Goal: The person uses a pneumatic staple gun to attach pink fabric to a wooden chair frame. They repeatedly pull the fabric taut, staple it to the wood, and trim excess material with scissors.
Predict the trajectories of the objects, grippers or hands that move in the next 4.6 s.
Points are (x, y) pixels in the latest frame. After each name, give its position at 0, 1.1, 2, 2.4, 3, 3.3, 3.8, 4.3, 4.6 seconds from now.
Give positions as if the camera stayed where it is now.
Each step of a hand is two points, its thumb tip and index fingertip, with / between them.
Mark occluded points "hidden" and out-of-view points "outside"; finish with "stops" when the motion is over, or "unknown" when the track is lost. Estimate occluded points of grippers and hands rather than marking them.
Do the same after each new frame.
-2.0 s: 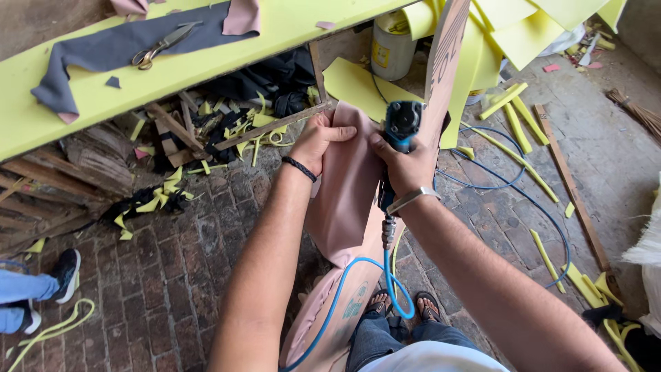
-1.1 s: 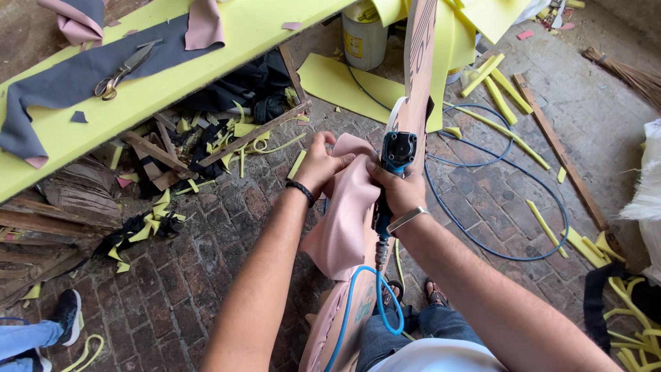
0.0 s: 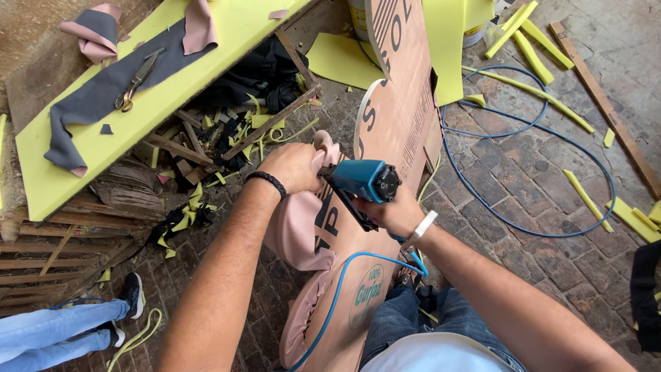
blue pneumatic staple gun: (359, 186) (332, 168) (353, 205) (371, 207) (362, 230) (350, 212) (358, 227) (344, 234) (364, 237)
pink fabric strip with dark backing: (302, 212) (306, 211) (311, 199) (304, 196) (308, 181) (308, 179) (299, 188) (301, 176) (301, 182)
scalloped wooden frame panel: (372, 202) (364, 195) (362, 205) (358, 218) (359, 203) (357, 201) (348, 226) stops
left hand: (316, 188)/(309, 170) (312, 175)/(305, 165) (307, 174)/(305, 164) (280, 216)/(266, 183) (300, 198)/(289, 210) (297, 196)/(288, 212) (274, 224)/(258, 202) (296, 228)/(265, 203) (299, 236)/(264, 204)
right hand: (358, 204)/(360, 194) (319, 185)/(341, 159) (353, 223)/(347, 206) (366, 229)/(365, 208) (367, 250)/(359, 215) (361, 227)/(351, 200) (376, 244)/(360, 215) (358, 246)/(343, 218) (377, 253)/(360, 221)

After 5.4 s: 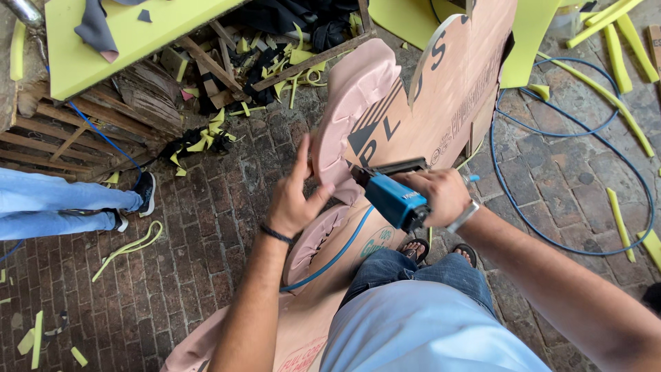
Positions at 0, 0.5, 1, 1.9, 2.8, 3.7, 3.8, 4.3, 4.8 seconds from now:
blue pneumatic staple gun: (393, 196) (394, 205) (382, 193) (407, 209) (602, 176) (572, 136) (575, 147) (585, 172) (596, 183)
pink fabric strip with dark backing: (349, 112) (347, 106) (346, 107) (351, 108) (551, 188) (483, 142) (470, 138) (438, 127) (466, 125)
scalloped wooden frame panel: (387, 174) (388, 172) (385, 171) (386, 180) (493, 220) (455, 217) (457, 207) (447, 197) (456, 207)
left hand: (328, 179)/(303, 136) (342, 179)/(341, 170) (338, 175)/(340, 158) (339, 175)/(341, 160) (515, 260)/(491, 270) (448, 232)/(435, 232) (433, 225)/(423, 222) (407, 214)/(397, 205) (438, 211)/(420, 198)
right hand: (403, 205)/(393, 177) (402, 210)/(390, 185) (391, 192)/(381, 175) (419, 223)/(410, 193) (576, 188)/(580, 189) (551, 152)/(554, 145) (554, 162)/(560, 158) (566, 186)/(571, 186) (576, 196)/(572, 189)

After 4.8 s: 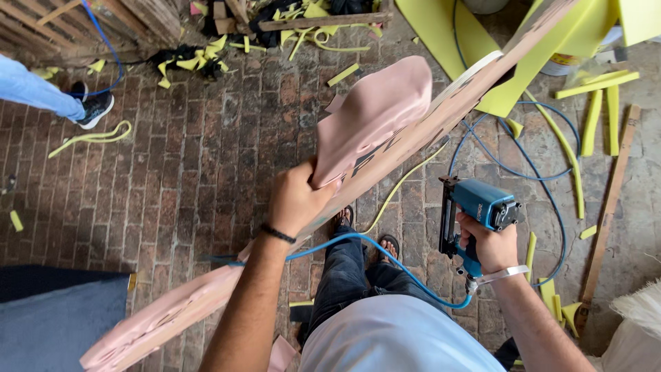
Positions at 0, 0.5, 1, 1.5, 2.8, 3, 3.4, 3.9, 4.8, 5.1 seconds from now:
blue pneumatic staple gun: (478, 210) (469, 219) (477, 216) (462, 220) (134, 190) (155, 215) (138, 200) outside (11, 287) (45, 273)
pink fabric strip with dark backing: (372, 114) (333, 90) (352, 97) (354, 93) (180, 212) (216, 172) (234, 128) (178, 191) (103, 273) (376, 118)
scalloped wooden frame panel: (351, 186) (340, 184) (340, 188) (325, 185) (219, 237) (248, 219) (266, 195) (148, 247) (138, 292) (352, 258)
left hand: (337, 184)/(328, 169) (294, 155)/(297, 149) (316, 167)/(314, 149) (262, 204)/(229, 170) outside outside outside outside outside (49, 314)/(64, 305)
right hand: (459, 216)/(460, 210) (450, 224)/(452, 218) (456, 220)/(458, 211) (441, 235)/(441, 218) (136, 220)/(144, 186) (168, 239)/(187, 214) (157, 216)/(159, 196) outside (22, 301)/(7, 273) (55, 289)/(43, 257)

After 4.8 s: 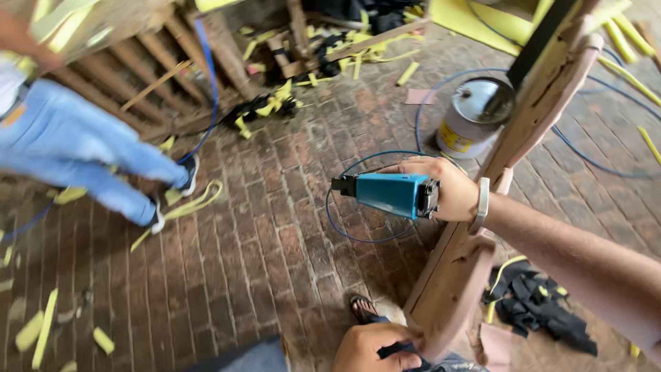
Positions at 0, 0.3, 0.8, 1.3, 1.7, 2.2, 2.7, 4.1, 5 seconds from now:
blue pneumatic staple gun: (387, 193) (394, 184) (461, 96) (438, 152) (434, 134) (444, 100) (500, 93) (502, 102) (520, 110)
pink fabric strip with dark backing: (553, 72) outside outside outside outside outside outside outside outside
scalloped wooden frame panel: (506, 155) (530, 176) (530, 176) (530, 176) (530, 176) (515, 173) (512, 172) (520, 161) (527, 154)
left hand: (412, 358)/(411, 336) (334, 301)/(342, 287) (287, 169)/(300, 164) (338, 80)/(345, 84) (429, 3)/(436, 7) (565, 70)/(578, 80) (557, 96)/(569, 97) (579, 103)/(582, 104) (571, 110)/(587, 103)
right hand: (405, 204)/(383, 175) (412, 197)/(390, 163) (436, 94)/(442, 105) (429, 143)/(430, 151) (418, 127)/(415, 134) (438, 92)/(447, 105) (494, 91)/(510, 101) (499, 99)/(509, 113) (515, 105)/(524, 120)

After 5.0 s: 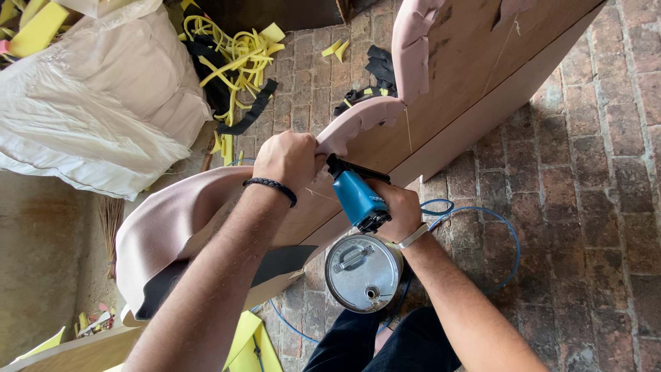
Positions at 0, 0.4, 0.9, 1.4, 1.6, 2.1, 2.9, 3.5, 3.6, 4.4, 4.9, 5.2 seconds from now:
blue pneumatic staple gun: (358, 197) (367, 204) (487, 244) (566, 246) (575, 243) (455, 220) (301, 369) outside outside outside outside outside
pink fabric strip with dark backing: (174, 225) (173, 222) (196, 263) (207, 264) (208, 262) (217, 278) stops
scalloped wooden frame panel: (346, 181) (347, 179) (367, 183) (366, 189) (369, 190) outside stops
left hand: (325, 155)/(306, 158) (320, 162)/(301, 163) (334, 182)/(327, 179) (364, 179)/(338, 180) (347, 175)/(338, 150) (422, 303)/(371, 241) outside outside outside outside outside outside
right hand: (358, 209)/(364, 181) (367, 214)/(373, 188) (475, 267)/(450, 237) (567, 266)/(526, 241) (578, 261)/(537, 237) (465, 248)/(425, 235) (324, 364)/outside outside outside outside outside outside

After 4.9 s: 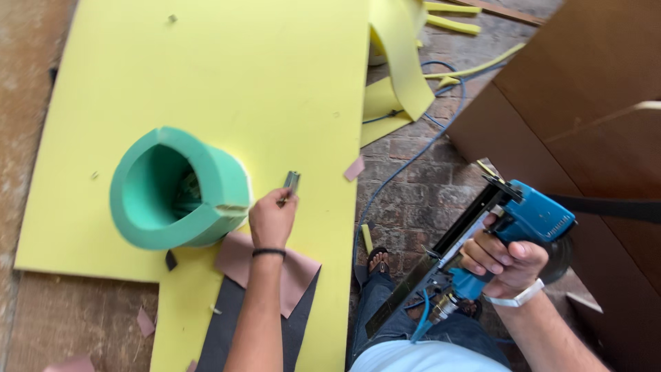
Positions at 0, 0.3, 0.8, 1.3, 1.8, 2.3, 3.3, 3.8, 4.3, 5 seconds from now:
blue pneumatic staple gun: (503, 232) (540, 248) outside outside outside outside outside outside outside (619, 369)
pink fabric strip with dark backing: (615, 209) (615, 209) (615, 209) (615, 209) outside outside outside outside outside outside
scalloped wooden frame panel: (589, 155) (589, 155) (589, 155) (589, 155) outside outside outside outside outside outside
metal staple strip: (288, 186) (499, 230) hidden hidden hidden hidden hidden hidden hidden hidden
metal staple strip: (294, 184) (309, 200) hidden hidden hidden hidden hidden hidden hidden hidden
left hand: (296, 198)/(291, 192) (486, 255)/(467, 233) outside/(635, 325) outside outside outside outside outside outside outside
right hand: (520, 249)/(490, 227) (554, 272)/(526, 242) outside outside outside outside outside outside outside (601, 363)/outside

